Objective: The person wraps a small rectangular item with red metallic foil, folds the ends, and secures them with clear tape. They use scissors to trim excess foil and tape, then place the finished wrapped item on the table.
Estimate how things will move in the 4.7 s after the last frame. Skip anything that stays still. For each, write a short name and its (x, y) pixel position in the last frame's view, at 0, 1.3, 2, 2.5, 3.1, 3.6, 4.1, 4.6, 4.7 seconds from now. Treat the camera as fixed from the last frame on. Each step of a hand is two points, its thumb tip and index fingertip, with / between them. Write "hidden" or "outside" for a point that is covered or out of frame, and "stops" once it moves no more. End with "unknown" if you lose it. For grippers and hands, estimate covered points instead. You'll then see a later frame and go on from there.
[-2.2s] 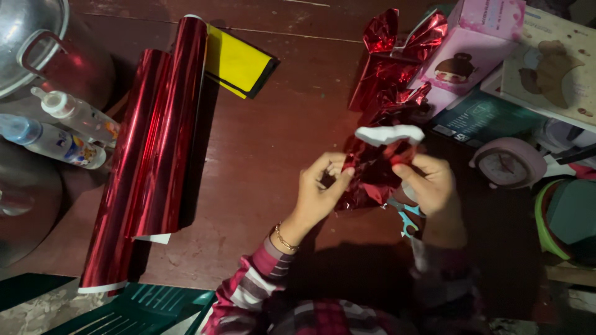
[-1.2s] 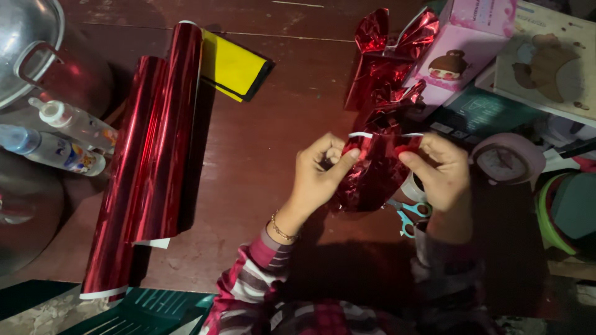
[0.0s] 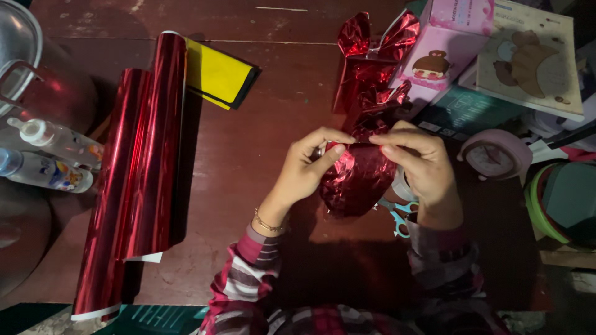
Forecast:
small package in red metallic foil: (357, 179) (357, 182) (356, 180) (357, 182) (359, 179) (356, 178) (354, 180) (365, 167) (366, 169)
left hand: (341, 149)/(348, 143) (349, 158)/(344, 146) (359, 162)/(353, 148) (353, 154)/(357, 160) (355, 161)/(357, 154) (351, 163)/(349, 142) (348, 165)/(345, 156) (364, 170)/(371, 134) (362, 164)/(370, 140)
right hand: (384, 149)/(375, 140) (386, 156)/(383, 138) (383, 156)/(381, 154) (373, 157)/(376, 159) (386, 148)/(383, 142) (380, 161)/(379, 146) (381, 162)/(383, 149) (395, 155)/(397, 145) (394, 157)/(395, 146)

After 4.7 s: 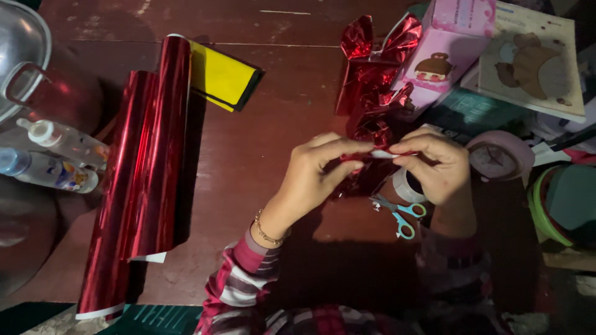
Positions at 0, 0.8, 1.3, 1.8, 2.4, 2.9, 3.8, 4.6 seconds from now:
small package in red metallic foil: (367, 172) (358, 180) (359, 176) (360, 182) stops
left hand: (363, 167)/(371, 143) (347, 167)/(351, 157) (369, 181)/(366, 147) (366, 166)/(368, 155) (350, 164)/(355, 134) (348, 160)/(347, 149) (351, 168)/(361, 160) (361, 171)/(356, 159)
right hand: (394, 160)/(396, 149) (382, 165)/(389, 155) (388, 160)/(390, 155) (383, 162)/(388, 153) (385, 162)/(390, 153) (386, 162)/(391, 154) (375, 168)/(378, 165) (375, 172)/(377, 165)

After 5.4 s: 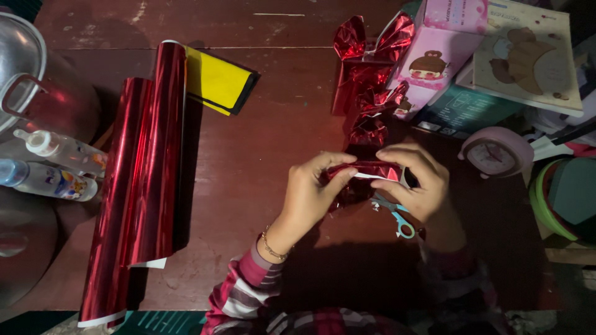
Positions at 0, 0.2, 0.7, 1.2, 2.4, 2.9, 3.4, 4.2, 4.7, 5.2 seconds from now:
left hand: (353, 170)/(352, 157) (354, 174)/(355, 158) (355, 172)/(355, 162) (353, 176)/(355, 167) (355, 177)/(355, 168) (353, 179)/(356, 172) (348, 177)/(350, 169) stops
right hand: (372, 180)/(384, 155) (383, 170)/(385, 158) (403, 173)/(389, 155) (380, 173)/(379, 163) (371, 181)/(371, 165) (372, 177)/(373, 174) (372, 175)/(374, 171) (383, 186)/(380, 158) (391, 171)/(389, 167) (377, 190)/(378, 160)

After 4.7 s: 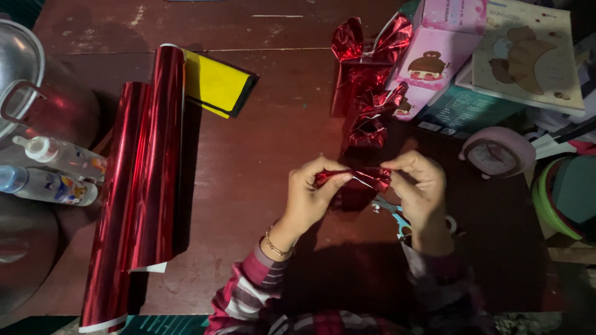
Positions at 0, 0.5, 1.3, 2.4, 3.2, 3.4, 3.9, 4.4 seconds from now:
left hand: (349, 175)/(346, 172) (349, 176)/(344, 172) (349, 176)/(349, 175) (333, 170)/(342, 164) (337, 182)/(340, 166) (339, 178)/(341, 165) (336, 177)/(336, 167) (332, 167)/(334, 161)
right hand: (388, 171)/(387, 168) (374, 190)/(375, 161) (374, 182)/(370, 165) (372, 170)/(371, 164) (369, 173)/(368, 162) (370, 173)/(367, 162) (370, 171)/(371, 162) (373, 168)/(374, 162)

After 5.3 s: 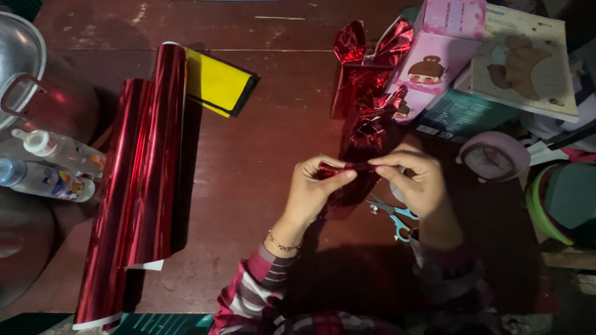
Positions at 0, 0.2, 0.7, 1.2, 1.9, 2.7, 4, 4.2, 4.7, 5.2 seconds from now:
small package in red metallic foil: (350, 183) (347, 182) (343, 186) (342, 188) (339, 188) (333, 190) (341, 191) stops
left hand: (350, 175)/(348, 171) (341, 169)/(344, 163) (336, 179)/(338, 168) (326, 177)/(335, 175) (325, 179)/(331, 167) (328, 179)/(327, 171) (339, 182)/(337, 176) (339, 181)/(337, 176) (334, 178)/(337, 171) (326, 178)/(331, 167)
right hand: (378, 169)/(374, 160) (375, 172)/(373, 156) (361, 175)/(364, 170) (357, 177)/(355, 175) (354, 181)/(355, 174) (358, 187)/(350, 181) (354, 187)/(352, 174) (352, 178)/(353, 171) (365, 176)/(365, 172) (360, 182)/(358, 170)

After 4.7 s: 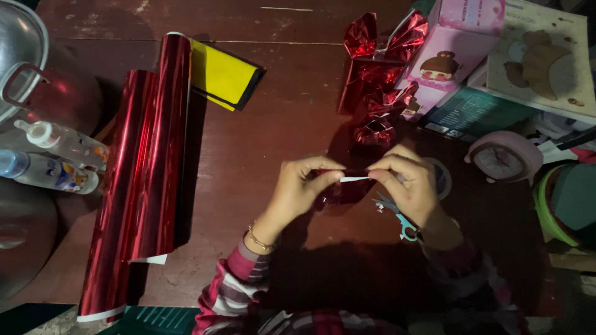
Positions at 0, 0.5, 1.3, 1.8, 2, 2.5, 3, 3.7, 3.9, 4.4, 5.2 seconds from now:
small package in red metallic foil: (347, 188) (347, 187) (340, 187) (341, 186) (340, 185) (338, 185) (338, 185) (335, 185) (333, 185) (333, 186) (338, 185)
left hand: (340, 174)/(343, 168) (331, 174)/(338, 163) (330, 187)/(335, 173) (331, 180)/(333, 169) (330, 182)/(331, 170) (328, 179)/(329, 170) (327, 176)/(330, 167) (335, 179)/(334, 171) (328, 183)/(331, 168) (331, 181)/(332, 166) (331, 185)/(328, 175)
right hand: (372, 173)/(372, 168) (366, 179)/(365, 166) (351, 188)/(353, 169) (356, 179)/(357, 169) (358, 179)/(356, 168) (353, 176)/(357, 167) (360, 176)/(361, 167) (346, 179)/(347, 171) (349, 177)/(347, 175) (349, 187)/(341, 178) (349, 182)/(350, 171)

